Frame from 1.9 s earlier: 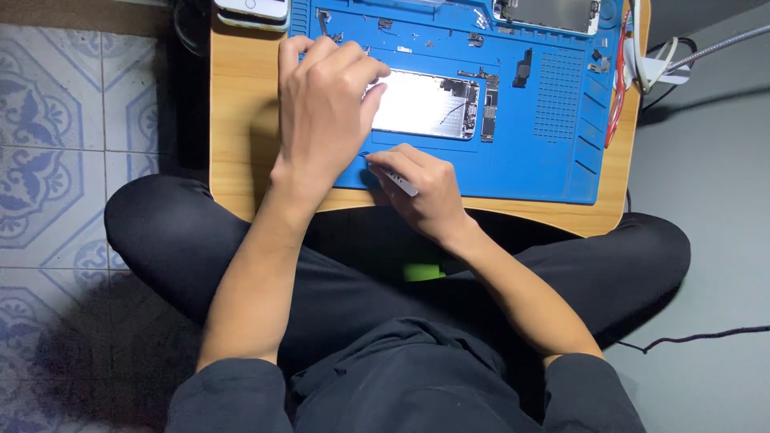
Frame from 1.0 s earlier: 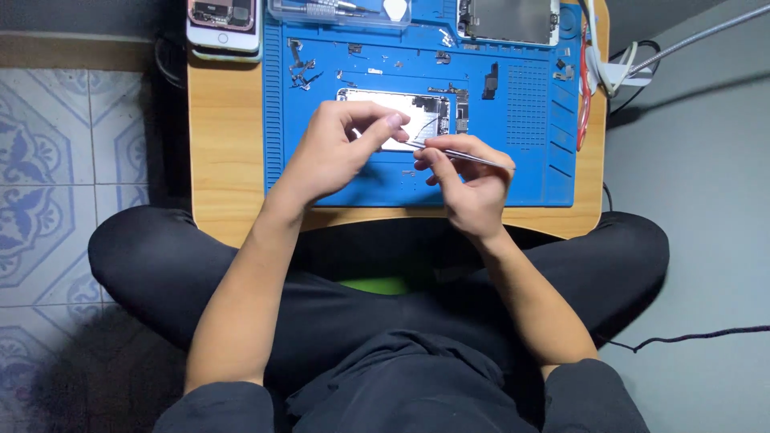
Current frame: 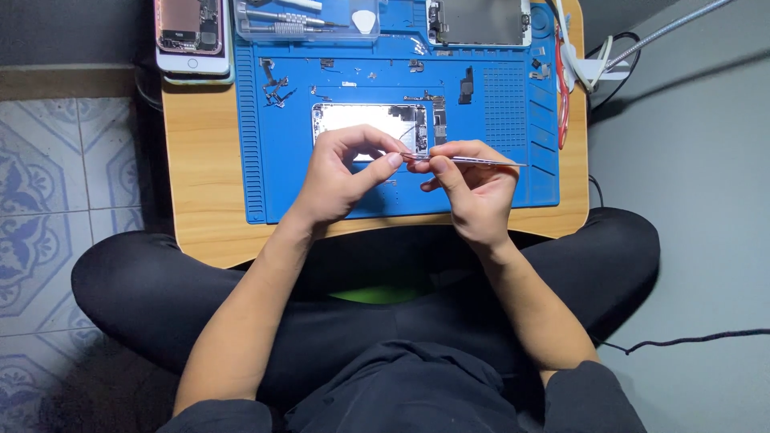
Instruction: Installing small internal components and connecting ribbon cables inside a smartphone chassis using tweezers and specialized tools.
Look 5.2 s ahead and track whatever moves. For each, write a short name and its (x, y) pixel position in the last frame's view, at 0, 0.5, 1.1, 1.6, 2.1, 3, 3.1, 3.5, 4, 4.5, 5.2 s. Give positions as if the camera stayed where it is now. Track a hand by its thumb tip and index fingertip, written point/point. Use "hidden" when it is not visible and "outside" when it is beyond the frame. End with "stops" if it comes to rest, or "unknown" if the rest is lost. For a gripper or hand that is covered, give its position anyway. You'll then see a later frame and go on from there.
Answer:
metal tweezers: (469, 160) (473, 160) (496, 154) (463, 160) (461, 159) (460, 160) (460, 159) (457, 159) (524, 139) (537, 84) (517, 83)
right hand: (431, 156)/(431, 149) (433, 156)/(431, 152) (459, 144)/(457, 143) (437, 154)/(432, 155) (435, 154)/(430, 154) (434, 155)/(431, 154) (434, 154)/(431, 155) (434, 156)/(430, 157) (492, 124)/(496, 119) (531, 79)/(533, 60) (511, 89)/(519, 68)

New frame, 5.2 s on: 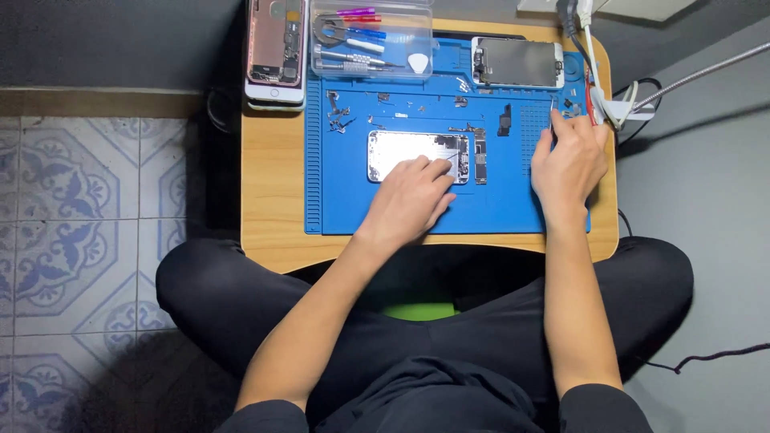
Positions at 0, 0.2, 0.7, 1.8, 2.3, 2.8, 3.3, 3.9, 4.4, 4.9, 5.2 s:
small blue screwdriver: (366, 34) (366, 34) hidden (483, 150) (492, 144) (490, 148) (504, 147) (473, 163) (470, 166) stops
left hand: (451, 194)/(449, 181) (451, 196)/(448, 182) (447, 195)/(437, 186) (453, 160)/(459, 149) (454, 153)/(459, 153) (458, 170)/(463, 171) (445, 174)/(445, 166) (444, 177)/(445, 174) stops
right hand: (545, 132)/(552, 114) (510, 92)/(507, 81) (381, 33)/(375, 24) (501, 143)/(497, 138) (506, 143)/(515, 121) (471, 161)/(505, 128) (489, 157)/(522, 133) (470, 171)/(487, 153) (468, 171)/(483, 157) (468, 170)/(481, 158) (465, 166)/(468, 161)

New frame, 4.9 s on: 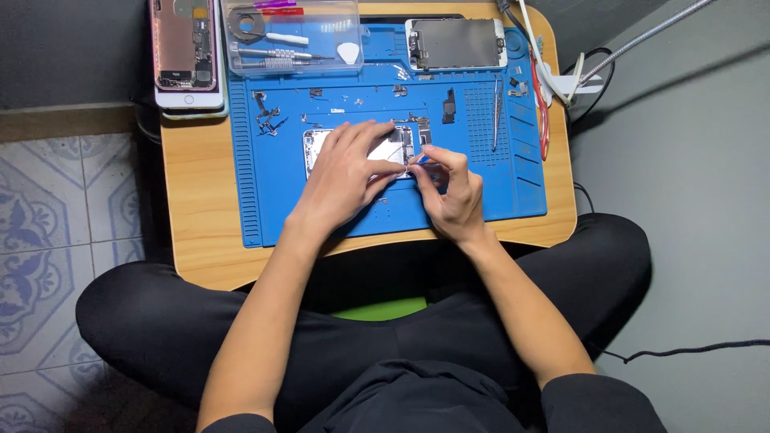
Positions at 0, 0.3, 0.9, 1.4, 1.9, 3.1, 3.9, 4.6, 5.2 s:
right hand: (416, 163)/(427, 149) (411, 160)/(411, 154) (412, 162)/(412, 161) (408, 156)/(407, 155) (408, 154)/(406, 154) (405, 157)/(405, 160) (406, 159)/(407, 159) (413, 157)/(417, 163) (409, 157)/(410, 165)

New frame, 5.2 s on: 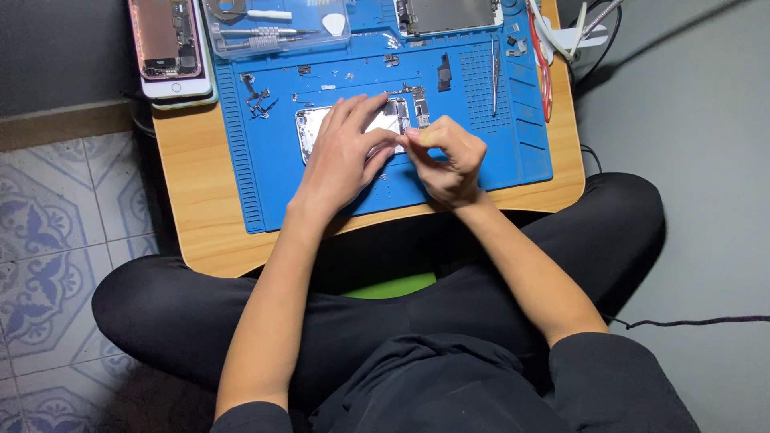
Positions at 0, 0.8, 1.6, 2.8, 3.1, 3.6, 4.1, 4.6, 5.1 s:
left hand: (393, 149)/(396, 143) (395, 150)/(399, 145) (393, 151)/(400, 138) (393, 153)/(401, 142) (395, 154)/(397, 133) (400, 151)/(399, 119) stops
right hand: (402, 132)/(404, 141) (404, 133)/(415, 139) (412, 155)/(416, 149) (400, 154)/(409, 128) (397, 153)/(411, 127) (404, 154)/(404, 135) (406, 156)/(403, 141) (403, 155)/(408, 137) (404, 151)/(410, 132)

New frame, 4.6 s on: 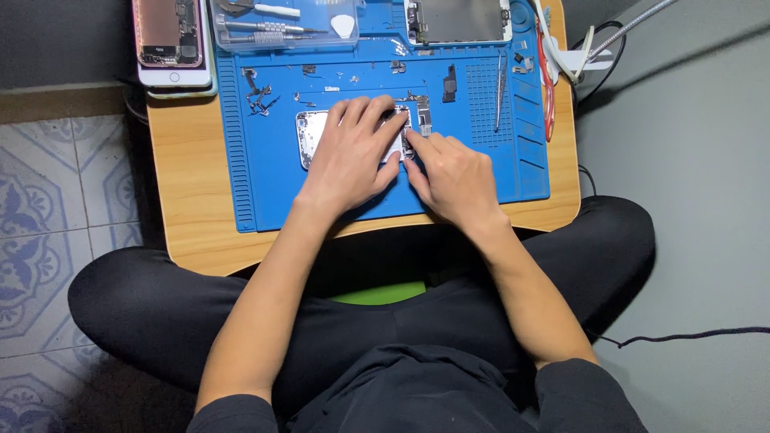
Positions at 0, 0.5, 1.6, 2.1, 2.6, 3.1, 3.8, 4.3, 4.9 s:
small blue screwdriver: hidden hidden hidden hidden (444, 126) (419, 136) (386, 53) outside outside
left hand: (396, 153)/(405, 118) (403, 150)/(400, 120) (402, 149)/(407, 132) (399, 151)/(405, 129) (411, 146)/(411, 119) (383, 146)/(391, 138) (312, 111)/(313, 119) (304, 89)/(303, 118) (320, 101)/(316, 102)
right hand: (405, 156)/(410, 138) (406, 152)/(413, 133) (460, 123)/(449, 109) (474, 119)/(468, 95) (458, 127)/(461, 121) (430, 137)/(430, 132) (386, 46)/(379, 43) outside outside/(376, 1)

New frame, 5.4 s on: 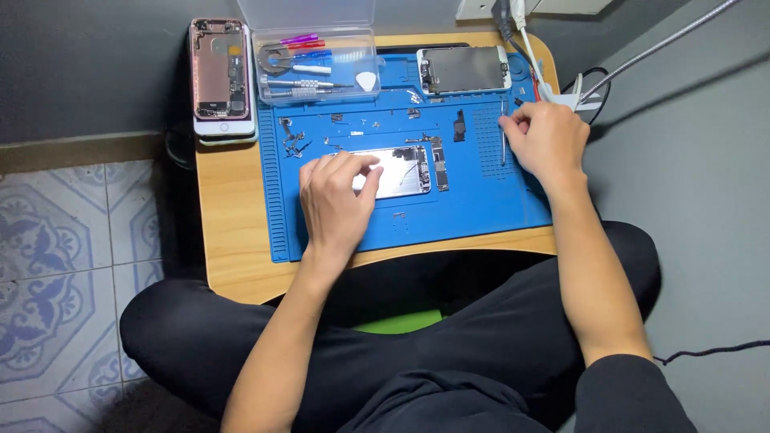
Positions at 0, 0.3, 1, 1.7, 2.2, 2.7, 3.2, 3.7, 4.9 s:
metal tweezers: (503, 132) (509, 139) (469, 194) (478, 182) (490, 188) (498, 212) (496, 215) (471, 204) (386, 235)
left hand: (377, 168)/(378, 164) (381, 166)/(378, 151) (418, 193)/(424, 184) (427, 200)/(427, 193) (432, 204)/(436, 195) (434, 206)/(434, 198) (426, 201)/(432, 201) (377, 172)/(374, 172) (359, 163)/(352, 174)
right hand: (510, 124)/(516, 128) (510, 125)/(515, 132) (456, 192)/(452, 192) (445, 192)/(443, 181) (462, 194)/(457, 192) (465, 212)/(460, 205) (463, 215)/(458, 210) (436, 208)/(435, 203) (369, 234)/(366, 228)

